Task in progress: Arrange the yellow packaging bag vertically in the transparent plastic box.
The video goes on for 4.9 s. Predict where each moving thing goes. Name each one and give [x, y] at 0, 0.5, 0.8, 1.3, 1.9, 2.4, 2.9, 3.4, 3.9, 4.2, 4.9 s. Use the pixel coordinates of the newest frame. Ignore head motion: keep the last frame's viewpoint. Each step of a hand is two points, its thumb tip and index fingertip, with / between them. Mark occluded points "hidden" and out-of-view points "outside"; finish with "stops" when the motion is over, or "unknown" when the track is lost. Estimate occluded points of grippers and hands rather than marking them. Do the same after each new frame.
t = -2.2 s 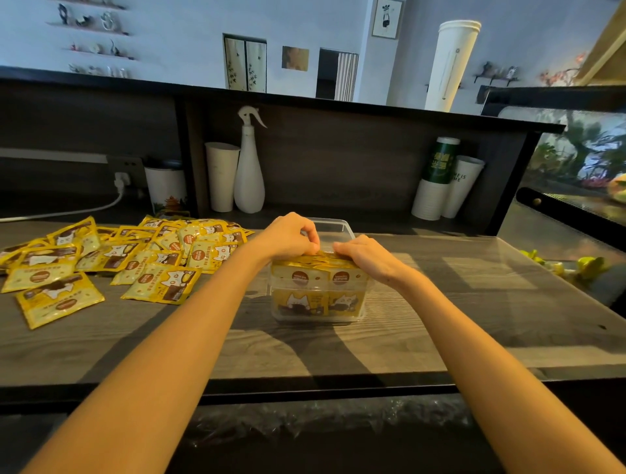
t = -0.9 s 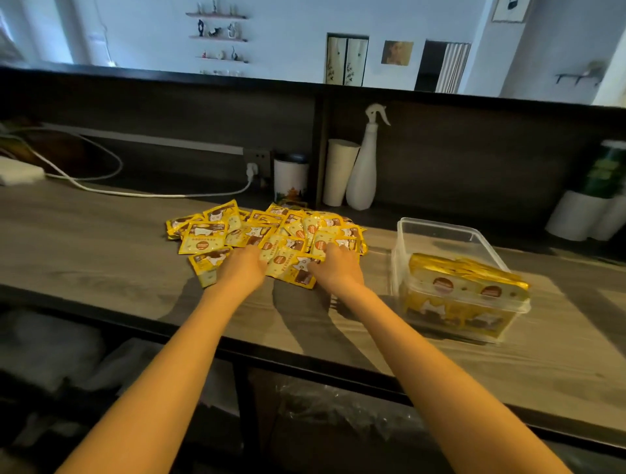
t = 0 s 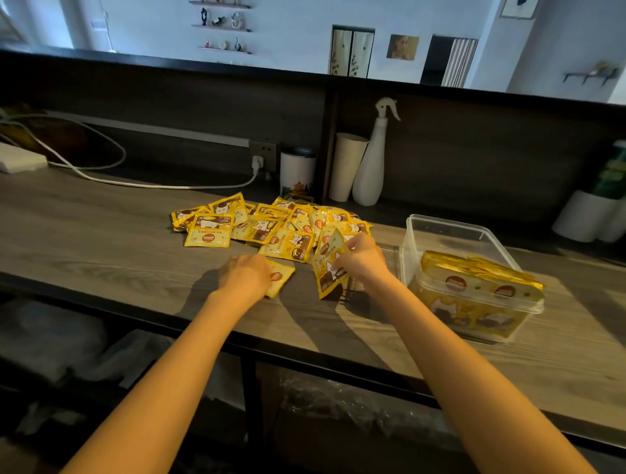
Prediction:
yellow cat-print packet: [268, 277] [291, 300] [295, 271] [306, 265] [318, 236] [437, 187] [465, 238] [456, 255] [458, 255] stops
yellow cat-print packet: [330, 264] [342, 281] [355, 270] [353, 266] [355, 245] [475, 191] [500, 237] [490, 253] [484, 255] [487, 258] [492, 261]
left hand: [263, 265]/[257, 270] [311, 296]/[309, 265] [310, 249]/[293, 232] [307, 238]/[301, 228] [313, 217]/[310, 212] [420, 169]/[427, 162] [450, 226]/[458, 220] [437, 242]/[440, 258] [437, 235]/[440, 258] [458, 236]/[449, 253] [468, 241]/[467, 257]
right hand: [334, 261]/[340, 252] [342, 262]/[349, 265] [367, 252]/[360, 253] [355, 254]/[369, 234] [366, 219]/[364, 224] [502, 171]/[494, 173] [519, 221]/[511, 224] [501, 242]/[491, 242] [499, 248]/[482, 252] [499, 247]/[482, 256] [500, 258]/[487, 265]

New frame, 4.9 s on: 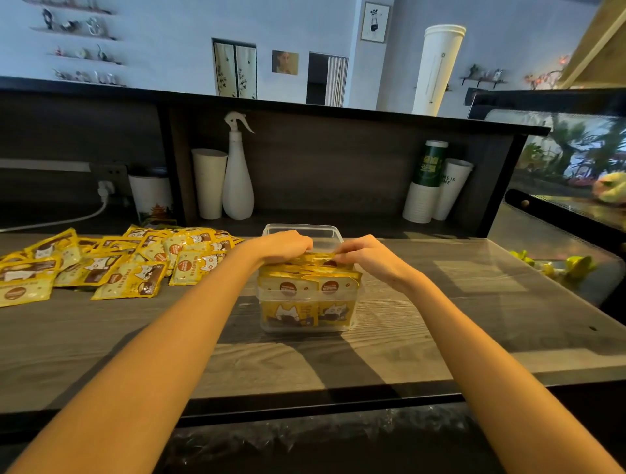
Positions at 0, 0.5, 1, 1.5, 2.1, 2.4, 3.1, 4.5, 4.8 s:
yellow cat-print packet: [131, 280] [131, 280] [131, 280] [131, 280] [135, 317] [129, 331] [109, 296] [291, 231] [289, 244]
yellow cat-print packet: [196, 268] [196, 268] [196, 268] [196, 268] [186, 293] [190, 295] [188, 275] [328, 226] [325, 239]
left hand: [308, 244]/[305, 260] [300, 236]/[300, 257] [230, 222]/[232, 242] [111, 297]/[126, 295] [121, 290]/[129, 298] [144, 322]/[132, 287] [110, 262]/[108, 267] [276, 216]/[285, 212] [284, 238]/[288, 242]
right hand: [333, 255]/[326, 263] [336, 254]/[335, 271] [285, 219]/[279, 219] [167, 290]/[172, 285] [192, 286]/[199, 288] [177, 306]/[196, 277] [185, 265]/[192, 238] [339, 211]/[331, 213] [334, 228]/[328, 231]

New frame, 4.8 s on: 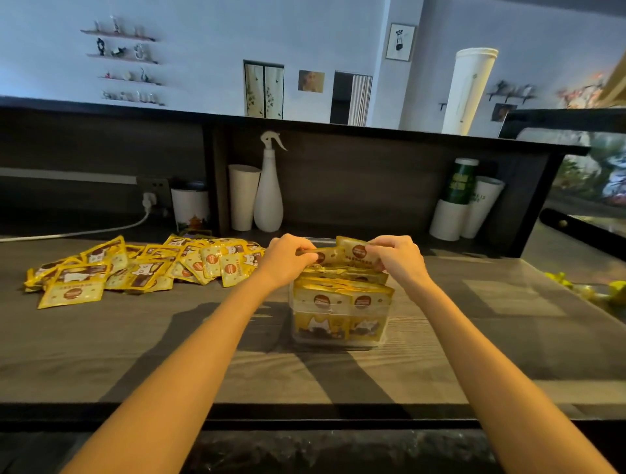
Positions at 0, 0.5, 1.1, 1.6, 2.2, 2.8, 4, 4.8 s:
yellow cat-print packet: [322, 258] [325, 266] [327, 266] [327, 273] hidden hidden hidden hidden
yellow cat-print packet: [356, 254] [353, 266] [359, 267] [360, 273] hidden hidden hidden hidden
yellow cat-print packet: [137, 276] [137, 276] [137, 276] [137, 276] [137, 276] [137, 276] [168, 302] [179, 309]
yellow cat-print packet: [241, 269] [241, 269] [241, 269] [241, 269] [241, 269] [241, 269] [218, 306] [231, 285]
left hand: [317, 252]/[320, 256] [314, 260]/[315, 276] [322, 261]/[325, 273] [322, 256]/[323, 279] [293, 233]/[294, 249] [158, 289]/[163, 294] [156, 291]/[156, 280] [175, 291]/[160, 272]
right hand: [366, 243]/[359, 246] [367, 261]/[356, 263] [365, 257]/[355, 263] [362, 260]/[364, 277] [347, 226]/[337, 233] [213, 288]/[218, 280] [209, 310]/[232, 274] [235, 286]/[239, 273]

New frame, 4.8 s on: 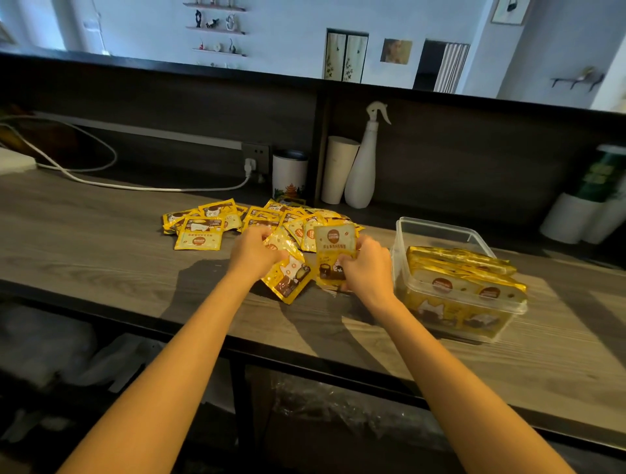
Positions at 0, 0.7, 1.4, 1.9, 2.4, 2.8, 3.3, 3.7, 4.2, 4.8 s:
yellow cat-print packet: [288, 269] [296, 265] [308, 246] [409, 182] [450, 221] [457, 228] [452, 244] [447, 246] [440, 250] hidden
yellow cat-print packet: [335, 254] [336, 265] [339, 249] [444, 187] [483, 225] [494, 222] [479, 236] [469, 244] [463, 254] hidden
left hand: [287, 252]/[273, 232] [311, 237]/[308, 244] [307, 232]/[303, 239] [396, 168]/[401, 162] [441, 207]/[445, 207] [453, 212]/[455, 215] [445, 236]/[439, 254] [440, 234]/[432, 246] [443, 237]/[438, 249] [429, 221]/[422, 235]
right hand: [341, 256]/[345, 244] [344, 254]/[348, 261] [340, 233]/[337, 243] [460, 172]/[449, 179] [503, 211]/[491, 214] [514, 209]/[500, 211] [495, 222]/[481, 219] [481, 236]/[466, 230] [476, 244]/[460, 252] [481, 227]/[464, 235]

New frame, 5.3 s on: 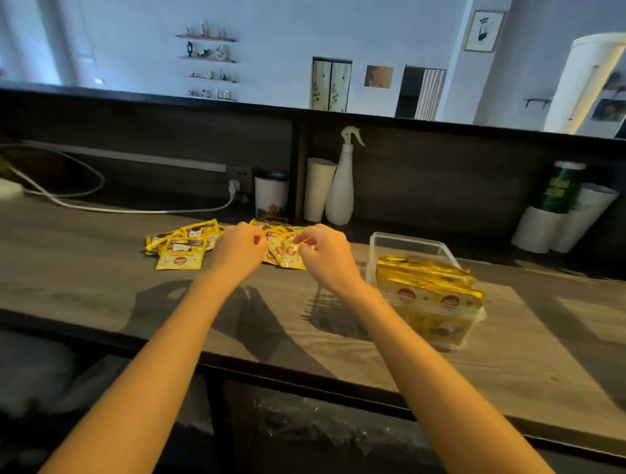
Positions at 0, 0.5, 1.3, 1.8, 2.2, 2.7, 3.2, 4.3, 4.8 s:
yellow cat-print packet: [240, 252] [240, 252] [246, 240] [265, 278] [274, 275] [276, 282] [277, 267] [412, 241] [410, 256]
yellow cat-print packet: [297, 253] [297, 253] [285, 257] [302, 296] [307, 301] [317, 282] [305, 276] [447, 237] [440, 251]
left hand: [256, 238]/[257, 256] [241, 255]/[229, 255] [245, 230]/[244, 230] [258, 234]/[257, 251] [266, 266]/[268, 243] [279, 260]/[279, 247] [272, 251]/[277, 253] [415, 226]/[418, 224] [409, 247]/[407, 260]
right hand: [303, 244]/[292, 243] [291, 257]/[299, 248] [298, 248]/[301, 244] [315, 277]/[307, 280] [314, 284]/[319, 283] [321, 294]/[331, 265] [305, 256]/[304, 262] [460, 226]/[453, 227] [449, 238]/[439, 234]

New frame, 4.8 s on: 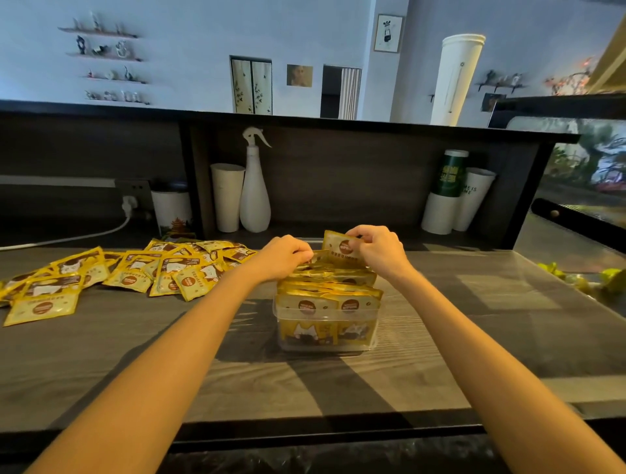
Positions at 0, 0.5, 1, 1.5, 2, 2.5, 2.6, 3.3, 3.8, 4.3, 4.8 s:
yellow cat-print packet: [344, 251] [340, 263] [342, 268] hidden hidden hidden hidden hidden hidden hidden hidden
yellow cat-print packet: [171, 275] [171, 275] [171, 275] [171, 275] [171, 275] [171, 275] [171, 275] [165, 265] [147, 282] [162, 317] [168, 316]
yellow cat-print packet: [197, 281] [197, 281] [197, 281] [197, 281] [197, 281] [197, 281] [194, 283] [204, 305] [214, 289] [220, 306] [224, 306]
left hand: [312, 252]/[313, 265] [316, 259]/[303, 278] [315, 252]/[322, 254] [268, 228]/[275, 238] [130, 286]/[134, 303] [168, 285]/[159, 290] [170, 287]/[158, 289] [138, 279]/[145, 275] [122, 248]/[132, 243] [165, 286]/[186, 258] [170, 286]/[158, 309]
right hand: [350, 237]/[341, 234] [345, 253]/[335, 250] [344, 256]/[339, 266] [324, 229]/[315, 231] [178, 291]/[182, 288] [196, 285]/[187, 257] [199, 286]/[184, 258] [177, 307]/[192, 280] [211, 278]/[209, 260] [214, 275]/[216, 273] [224, 283]/[222, 286]

